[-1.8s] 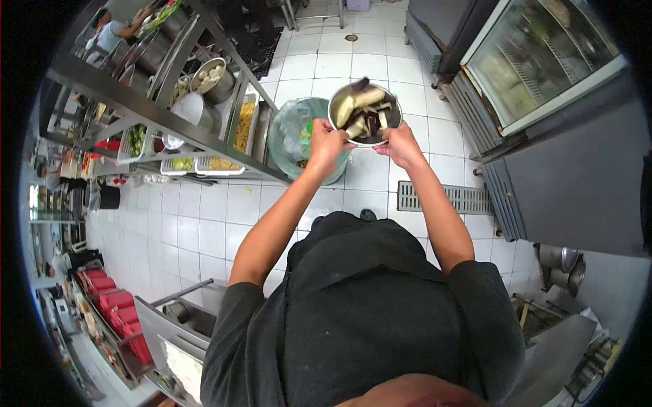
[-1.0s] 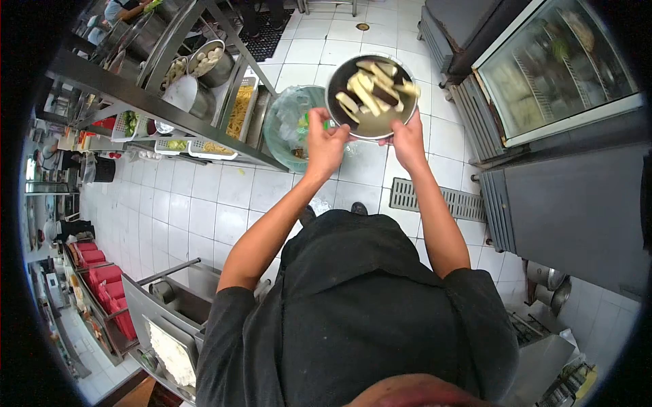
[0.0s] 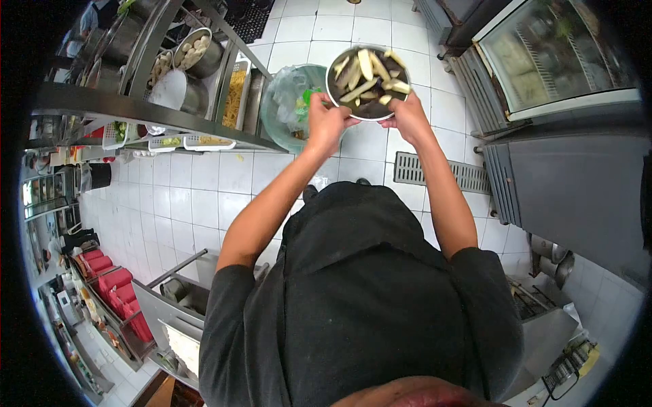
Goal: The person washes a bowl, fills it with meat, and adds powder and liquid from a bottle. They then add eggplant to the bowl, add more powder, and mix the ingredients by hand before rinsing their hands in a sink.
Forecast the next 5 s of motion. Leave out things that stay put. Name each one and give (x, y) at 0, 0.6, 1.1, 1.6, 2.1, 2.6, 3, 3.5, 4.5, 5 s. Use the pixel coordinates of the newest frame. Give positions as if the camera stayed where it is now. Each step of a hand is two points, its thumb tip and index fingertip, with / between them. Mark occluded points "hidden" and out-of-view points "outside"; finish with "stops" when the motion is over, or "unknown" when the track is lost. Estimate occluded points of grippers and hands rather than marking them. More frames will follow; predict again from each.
steel bowl of eggplant pieces: (368, 82) (359, 77) (364, 68) (367, 66) (341, 74) (259, 17) outside (267, 75) (301, 98) (288, 86)
left hand: (349, 109)/(335, 99) (341, 101)/(327, 92) (344, 100)/(331, 91) (345, 102)/(330, 93) (361, 84)/(343, 54) outside outside (275, 84)/(264, 68) (189, 99)/(188, 93) (149, 99)/(157, 92)
right hand: (390, 104)/(388, 89) (383, 94)/(380, 83) (387, 90)/(384, 78) (389, 90)/(389, 73) (365, 86)/(361, 76) (281, 8)/outside outside (299, 78)/(295, 79) (310, 122)/(311, 112) (302, 106)/(302, 96)

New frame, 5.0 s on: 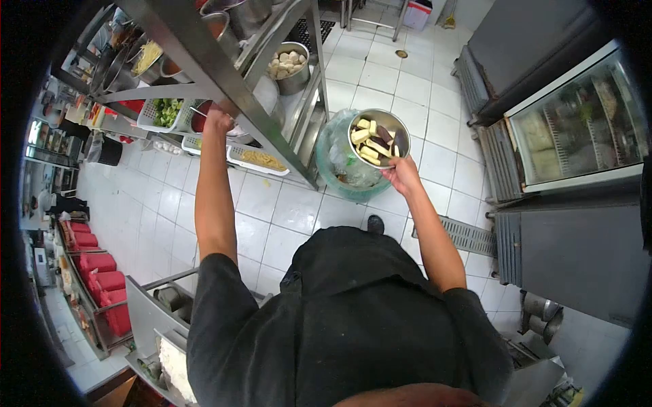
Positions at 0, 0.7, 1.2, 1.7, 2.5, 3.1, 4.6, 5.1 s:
left hand: (223, 96)/(233, 92) (332, 112)/(336, 121) (369, 86)/(359, 101) (376, 86)/(363, 100) (386, 83)/(373, 97) (379, 87)/(367, 97) (380, 97)/(373, 102) (378, 101)/(373, 99)
right hand: (390, 162)/(388, 151) (396, 142)/(392, 132) (398, 141)/(393, 131) (401, 144)/(397, 134) (406, 146)/(401, 136) (401, 150)/(396, 138) (403, 143)/(399, 130) (402, 143)/(398, 132)

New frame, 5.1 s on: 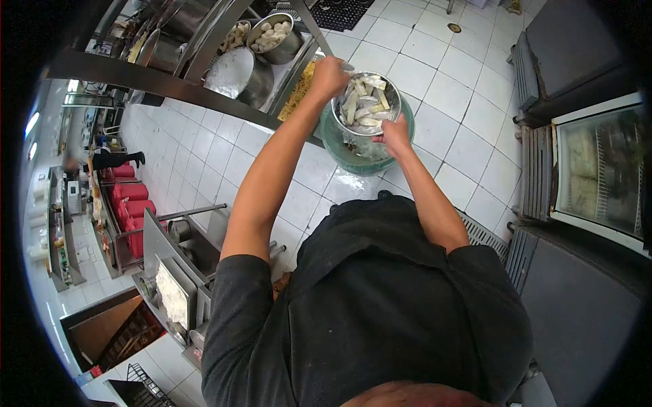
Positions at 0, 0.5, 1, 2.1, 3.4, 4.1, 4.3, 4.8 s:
steel bowl of eggplant pieces: (367, 104) (371, 105) (372, 109) (346, 123) (336, 113) (347, 116) (348, 115) (352, 112)
left hand: (349, 73)/(345, 70) (352, 76)/(349, 71) (365, 85)/(360, 73) (256, 79)/(254, 75) (307, 73)/(305, 84) (333, 84)/(330, 81) (336, 80)/(331, 77) (340, 85)/(331, 79)
right hand: (384, 123)/(385, 109) (387, 122)/(389, 109) (386, 121)/(388, 108) (357, 147)/(359, 131) (354, 126)/(354, 112) (366, 131)/(367, 117) (367, 129)/(368, 116) (371, 131)/(374, 114)

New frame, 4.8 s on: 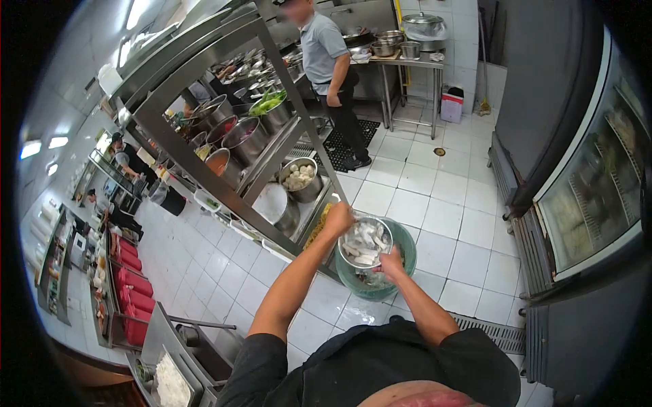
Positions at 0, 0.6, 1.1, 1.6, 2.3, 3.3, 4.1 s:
steel bowl of eggplant pieces: (365, 242) (368, 238) (368, 243) (358, 275) (303, 380) outside outside
left hand: (356, 221)/(349, 216) (354, 215)/(353, 212) (360, 227)/(355, 217) (286, 338)/(295, 345) unknown
right hand: (380, 256)/(382, 242) (381, 252)/(381, 241) (381, 256)/(380, 243) (374, 288)/(369, 285) (326, 380)/(323, 381) outside outside

